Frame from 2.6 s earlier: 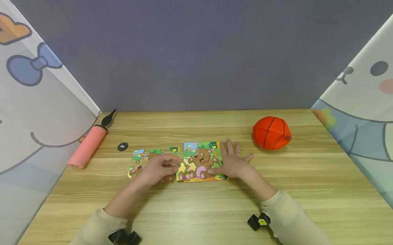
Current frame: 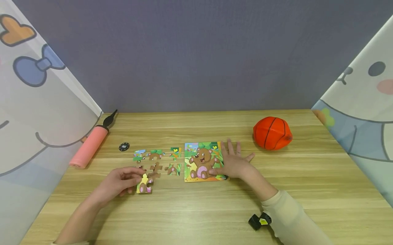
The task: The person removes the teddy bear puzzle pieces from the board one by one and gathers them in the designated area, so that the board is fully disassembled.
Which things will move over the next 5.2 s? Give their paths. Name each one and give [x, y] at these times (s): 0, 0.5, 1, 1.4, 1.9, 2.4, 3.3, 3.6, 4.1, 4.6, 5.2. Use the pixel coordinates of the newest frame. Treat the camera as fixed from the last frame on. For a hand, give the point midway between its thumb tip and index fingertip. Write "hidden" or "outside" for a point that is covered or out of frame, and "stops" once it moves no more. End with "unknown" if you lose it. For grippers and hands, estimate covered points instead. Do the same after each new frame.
puzzle piece with yellow patch and bear foot: [144, 185] [136, 188] [129, 189] stops
left hand: [139, 181] [131, 184] [126, 185] [126, 183] [135, 177] [155, 176] [173, 173] [180, 171] [192, 172] [201, 173] [201, 173]

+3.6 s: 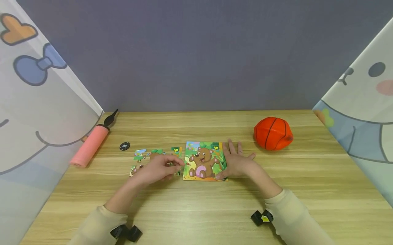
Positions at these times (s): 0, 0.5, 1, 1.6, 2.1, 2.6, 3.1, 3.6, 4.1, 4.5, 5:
puzzle piece with pink belly and brown bear leg: [206, 171] [206, 171] [206, 171] [206, 171] [207, 171] [207, 170] [206, 170] [204, 170] [201, 170] [193, 171] [182, 174]
left hand: [181, 171] [193, 171] [202, 173] [202, 173] [202, 173] [201, 172] [203, 171] [201, 168] [196, 169] [187, 171] [176, 174]

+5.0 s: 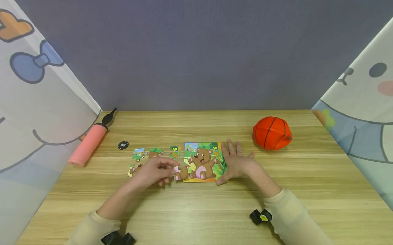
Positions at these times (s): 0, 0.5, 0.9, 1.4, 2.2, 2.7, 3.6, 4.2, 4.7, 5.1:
puzzle piece with pink belly and brown bear leg: [181, 174] [172, 177] [165, 179] [158, 184] [150, 187] stops
left hand: [175, 173] [166, 177] [159, 179] [152, 184] [145, 186] [144, 186] [150, 180] [158, 179] [168, 177] [178, 174]

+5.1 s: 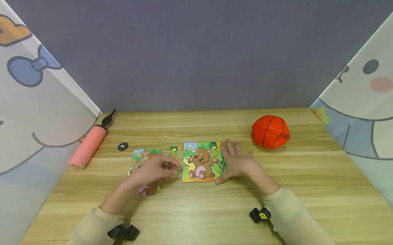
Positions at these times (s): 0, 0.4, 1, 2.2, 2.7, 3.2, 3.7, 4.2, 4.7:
puzzle piece with green leaves: [217, 170] [217, 170] [217, 170] [217, 170] [218, 170] [218, 168] [215, 168] [209, 166] [198, 169]
left hand: [177, 174] [190, 173] [205, 172] [216, 170] [215, 167] [215, 166] [211, 163] [203, 162] [193, 165]

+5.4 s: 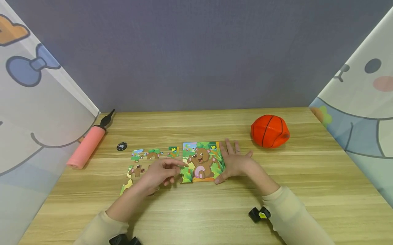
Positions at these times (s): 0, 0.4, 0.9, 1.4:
puzzle piece with green leaves: [186, 175] [179, 178] [175, 180] [171, 183]
left hand: [181, 171] [174, 175] [169, 177] [165, 179]

